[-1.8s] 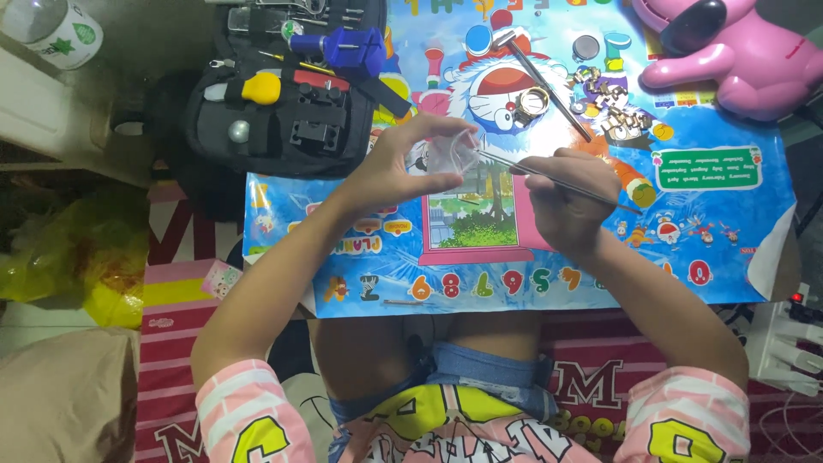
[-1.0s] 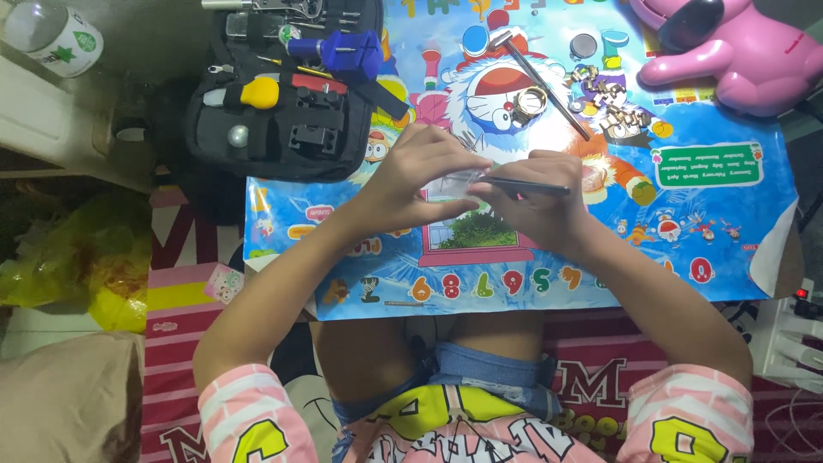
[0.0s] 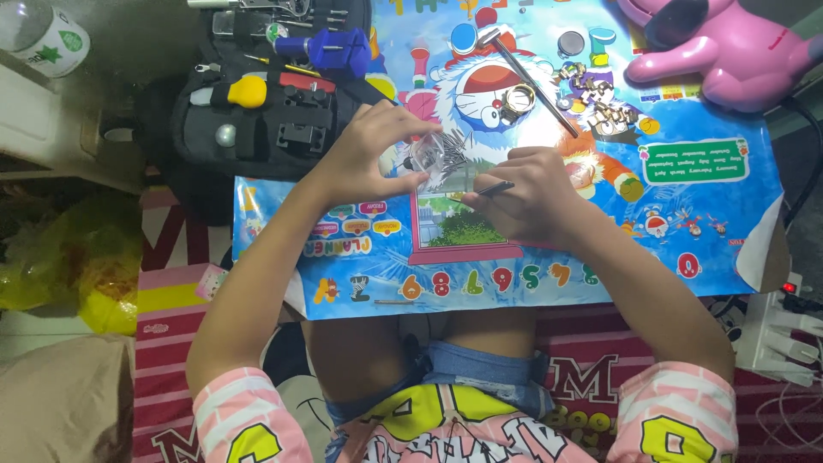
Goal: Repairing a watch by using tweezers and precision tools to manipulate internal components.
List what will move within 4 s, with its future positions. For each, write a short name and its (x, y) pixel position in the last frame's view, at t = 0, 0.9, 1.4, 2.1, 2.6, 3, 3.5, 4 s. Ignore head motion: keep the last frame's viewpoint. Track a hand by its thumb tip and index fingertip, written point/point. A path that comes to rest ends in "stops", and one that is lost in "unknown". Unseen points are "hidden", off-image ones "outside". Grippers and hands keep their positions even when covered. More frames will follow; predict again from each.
small clear plastic container: (426, 153) (421, 166) (436, 185) (448, 193) (428, 145) (418, 127) (419, 130) (423, 131)
black tweezers: (486, 193) (539, 167) (513, 179) (503, 198) (543, 171) (499, 173) (495, 171) (492, 153)
left hand: (430, 178)/(441, 132) (431, 191)/(436, 143) (445, 205)/(459, 163) (460, 214)/(474, 172) (443, 173)/(440, 118) (433, 150)/(423, 100) (435, 154)/(425, 102) (436, 156)/(428, 105)
right hand: (464, 182)/(501, 203) (528, 164)/(518, 188) (482, 172)/(492, 195) (464, 191)/(473, 192) (530, 176)/(505, 175) (465, 169)/(495, 176) (462, 168)/(489, 173) (472, 149)/(494, 176)

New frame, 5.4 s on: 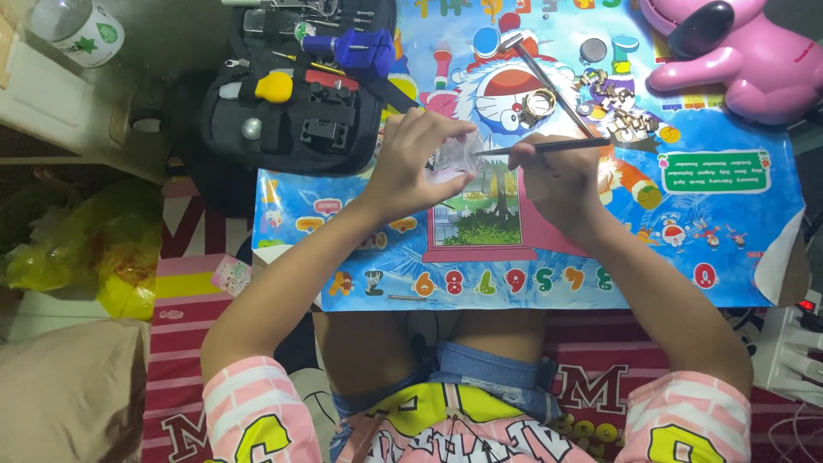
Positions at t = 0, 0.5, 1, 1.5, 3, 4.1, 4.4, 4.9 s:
small clear plastic container: (458, 154) (464, 174) (448, 133) (436, 115) (468, 176) (437, 112) stops
black tweezers: (543, 147) (519, 164) (550, 218) (494, 204) (534, 169) (517, 159) stops
left hand: (475, 175)/(477, 126) (487, 188)/(489, 148) (465, 151)/(457, 108) (444, 143)/(435, 95) (486, 190)/(493, 147) (449, 131)/(423, 86) (443, 138)/(425, 91) (449, 135)/(430, 87)
right hand: (515, 145)/(512, 169) (483, 162)/(491, 183) (509, 220)/(512, 208) (461, 201)/(497, 218) (508, 158)/(511, 183) (491, 151)/(516, 175) (492, 162)/(505, 174) (494, 156)/(507, 168)

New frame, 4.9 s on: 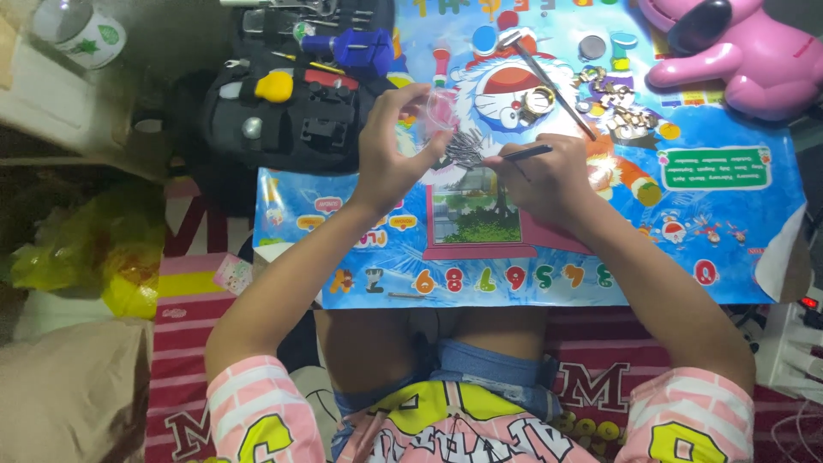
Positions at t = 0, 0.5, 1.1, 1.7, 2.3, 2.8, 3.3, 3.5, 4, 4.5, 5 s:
small clear plastic container: (438, 111) (459, 124) (448, 127) (461, 150) (469, 174) (471, 184) (443, 127) (443, 125) (447, 126) (455, 139) (469, 165)
black tweezers: (513, 157) (551, 132) (552, 120) (568, 146) (528, 163) (523, 167) (538, 167) (510, 179) (510, 182) (567, 144) (539, 167)
left hand: (447, 137)/(428, 89) (482, 143)/(461, 90) (465, 148)/(447, 95) (469, 172)/(467, 127) (486, 182)/(485, 144) (491, 190)/(491, 160) (463, 144)/(442, 105) (462, 145)/(442, 106) (464, 146)/(444, 105) (471, 153)/(460, 115) (489, 178)/(490, 138)
right hand: (492, 157)/(505, 169) (516, 129)/(516, 134) (562, 128)/(552, 132) (547, 141)/(536, 172) (503, 158)/(505, 190) (483, 173)/(505, 197) (504, 157)/(528, 185) (479, 169)/(513, 194) (482, 173)/(518, 199) (543, 140)/(546, 177) (516, 161)/(534, 193)

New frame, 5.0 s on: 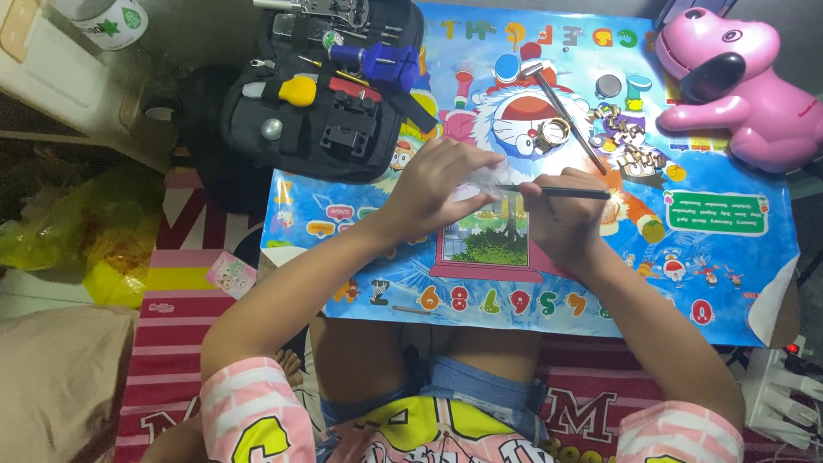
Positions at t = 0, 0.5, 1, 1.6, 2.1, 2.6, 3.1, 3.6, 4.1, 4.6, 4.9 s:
small clear plastic container: (481, 181) (489, 194) (486, 193) (473, 148) (474, 149) (476, 157) (489, 180) (492, 192) (482, 163) (463, 146) (465, 150)
black tweezers: (550, 190) (536, 190) (542, 186) (546, 182) (543, 178) (583, 166) (560, 183) (535, 184) (576, 182) (552, 172) (546, 172)
left hand: (499, 196)/(504, 158) (500, 205)/(512, 173) (498, 207)/(508, 166) (485, 170)/(469, 124) (485, 171)/(471, 124) (482, 175)/(476, 130) (497, 192)/(509, 156) (505, 200)/(516, 170) (485, 175)/(492, 140) (467, 156)/(468, 123) (470, 160)/(472, 129)
right hand: (530, 183)/(542, 214) (504, 181)/(522, 210) (506, 180)/(529, 205) (522, 172)/(547, 200) (522, 166)/(545, 201) (568, 159)/(557, 186) (538, 173)/(536, 207) (500, 174)/(528, 206) (571, 174)/(551, 198) (531, 160)/(548, 200) (524, 160)/(547, 199)

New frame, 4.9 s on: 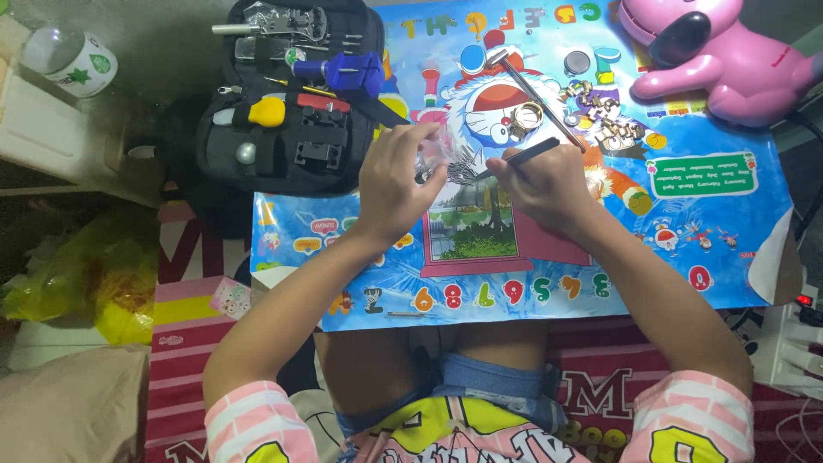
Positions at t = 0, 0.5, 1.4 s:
black tweezers: (517, 159) (499, 179) (522, 165)
right hand: (492, 151)/(522, 186) (476, 171)/(511, 196) (498, 154)/(527, 194)

